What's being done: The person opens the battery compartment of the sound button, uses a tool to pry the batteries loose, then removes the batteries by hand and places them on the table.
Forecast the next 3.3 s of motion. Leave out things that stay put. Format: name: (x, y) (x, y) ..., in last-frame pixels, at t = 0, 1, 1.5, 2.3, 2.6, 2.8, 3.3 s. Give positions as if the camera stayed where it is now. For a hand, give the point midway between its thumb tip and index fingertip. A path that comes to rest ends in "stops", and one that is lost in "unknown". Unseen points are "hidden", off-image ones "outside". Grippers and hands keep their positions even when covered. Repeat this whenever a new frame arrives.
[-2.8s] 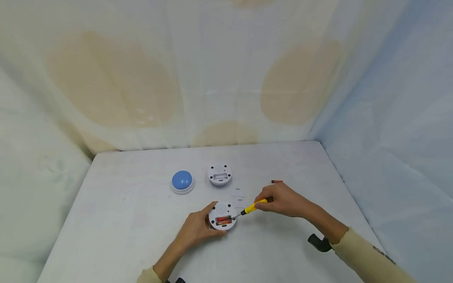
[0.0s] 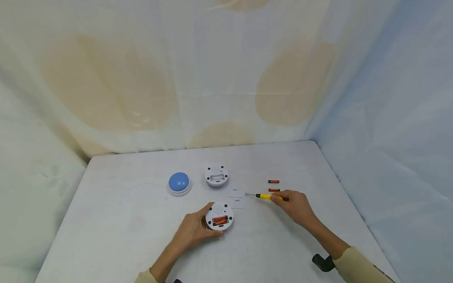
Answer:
yellow-handled screwdriver: (265, 197) (262, 207) stops
right hand: (275, 198) (272, 215) (270, 208) (236, 217) (229, 221) (228, 221) (228, 224)

